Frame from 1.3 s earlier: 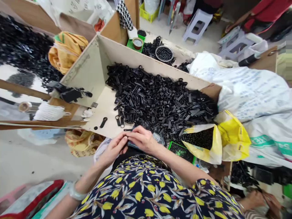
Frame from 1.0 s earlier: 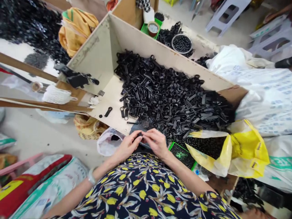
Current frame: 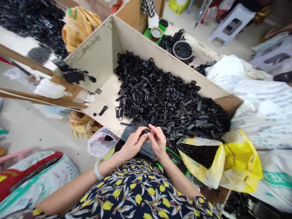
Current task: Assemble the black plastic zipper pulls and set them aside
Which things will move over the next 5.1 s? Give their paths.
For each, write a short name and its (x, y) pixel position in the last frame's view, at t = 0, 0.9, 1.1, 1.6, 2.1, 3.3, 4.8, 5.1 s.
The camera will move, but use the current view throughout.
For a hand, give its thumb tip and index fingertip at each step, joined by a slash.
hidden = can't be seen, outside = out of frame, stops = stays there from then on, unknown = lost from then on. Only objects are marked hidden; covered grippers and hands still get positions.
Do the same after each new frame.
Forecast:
black zipper pull: (145, 131) (101, 117) (102, 111) (103, 104) (105, 111) (97, 108) stops
black zipper pull: hidden hidden hidden hidden hidden (125, 123) (122, 131) (108, 118)
left hand: (147, 134)/(149, 130) (105, 115)/(105, 115) (104, 110)/(103, 108) (106, 105)/(109, 102) (106, 110)/(108, 108) (127, 117)/(130, 116) (117, 132)/(123, 130) (110, 119)/(112, 116)
right hand: (150, 134)/(148, 126) (153, 121)/(155, 123) unknown

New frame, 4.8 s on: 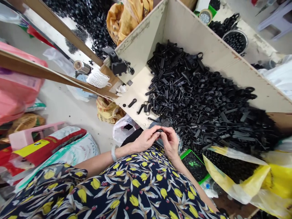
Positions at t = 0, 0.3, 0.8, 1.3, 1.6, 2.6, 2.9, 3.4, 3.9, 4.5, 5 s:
black zipper pull: (159, 131) (140, 113) (141, 108) stops
black zipper pull: (153, 119) (151, 119) (155, 114) (163, 122) (161, 121) (169, 125) (167, 127) (165, 128) (167, 127) (169, 128) (166, 130)
left hand: (161, 133)/(164, 131) (143, 114)/(145, 112) (153, 112)/(152, 108) (171, 115)/(174, 119) (168, 114)/(171, 118) (175, 128)/(175, 129) (171, 130)/(174, 128) (168, 132)/(173, 128) (169, 132)/(175, 126) (173, 133)/(178, 129) (173, 135)/(175, 130)
right hand: (161, 132)/(160, 128) (153, 122)/(151, 119) (156, 118)/(156, 117) (189, 110)/(191, 109) (189, 113)/(188, 110) (174, 134)/(171, 131) (173, 133)/(173, 129) (170, 134)/(169, 130) (172, 133)/(171, 129) (175, 135)/(174, 132) (173, 136)/(174, 134)

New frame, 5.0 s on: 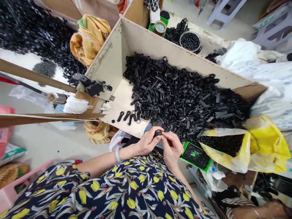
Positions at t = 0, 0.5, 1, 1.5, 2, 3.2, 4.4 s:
black zipper pull: (158, 133) (160, 136) (127, 114) hidden hidden hidden hidden
black zipper pull: hidden hidden hidden hidden hidden (146, 120) (152, 135)
left hand: (161, 136)/(163, 131) (159, 138)/(163, 138) (127, 116)/(127, 112) (136, 114)/(133, 113) (136, 113)/(136, 113) (146, 122)/(147, 118) (153, 137)/(155, 134)
right hand: (162, 137)/(162, 135) (162, 140)/(166, 132) (139, 124)/(138, 121) (140, 122)/(140, 119) (165, 115)/(165, 116) (154, 128)/(156, 123) (156, 137)/(155, 134)

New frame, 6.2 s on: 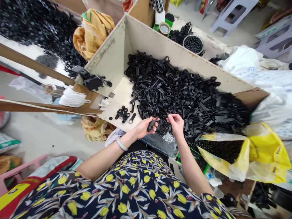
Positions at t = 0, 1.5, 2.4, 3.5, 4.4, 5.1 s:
black zipper pull: (151, 125) (127, 115) hidden hidden hidden hidden
black zipper pull: hidden hidden (156, 126) (158, 125) (125, 110) hidden
black zipper pull: hidden hidden hidden hidden (149, 110) (152, 118)
left hand: (154, 117)/(159, 120) (129, 118)/(130, 116) (157, 122)/(156, 124) (159, 124)/(161, 124) (125, 113)/(126, 109) (155, 113)/(156, 111)
right hand: (168, 114)/(168, 116) (160, 120)/(161, 117) (159, 125)/(160, 126) (162, 126)/(160, 125) (150, 113)/(150, 109) (164, 105)/(167, 107)

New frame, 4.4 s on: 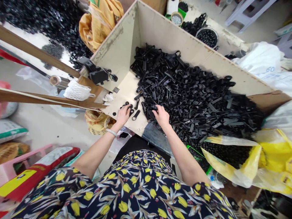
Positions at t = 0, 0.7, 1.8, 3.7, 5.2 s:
black zipper pull: (154, 108) (157, 117) (163, 123) hidden hidden
black zipper pull: hidden hidden hidden (153, 117) (159, 135)
left hand: (129, 109)/(130, 106) (161, 112)/(161, 110) (166, 125)/(168, 121) (156, 108)/(160, 111) (164, 138)/(164, 133)
right hand: (155, 111)/(155, 107) (170, 104)/(173, 106) (170, 125)/(166, 120) (173, 102)/(174, 102) (164, 138)/(160, 135)

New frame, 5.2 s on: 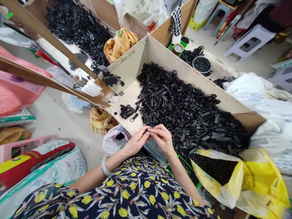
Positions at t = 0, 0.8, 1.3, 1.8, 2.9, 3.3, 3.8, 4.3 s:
black zipper pull: (147, 130) (152, 142) (155, 139) (129, 111) hidden hidden hidden hidden
black zipper pull: hidden hidden hidden hidden (150, 103) (155, 117) (156, 117) (148, 119)
left hand: (150, 133)/(153, 131) (154, 147)/(157, 140) (157, 140)/(160, 139) (130, 112)/(131, 109) (150, 105)/(151, 105) (155, 116)/(160, 118) (155, 116)/(160, 116) (147, 121)/(152, 121)
right hand: (151, 134)/(148, 130) (157, 146)/(156, 145) (158, 139)/(159, 135) (164, 116)/(163, 115) (173, 111)/(172, 110) (163, 113)/(162, 108) (161, 119)/(160, 115) (152, 122)/(150, 121)

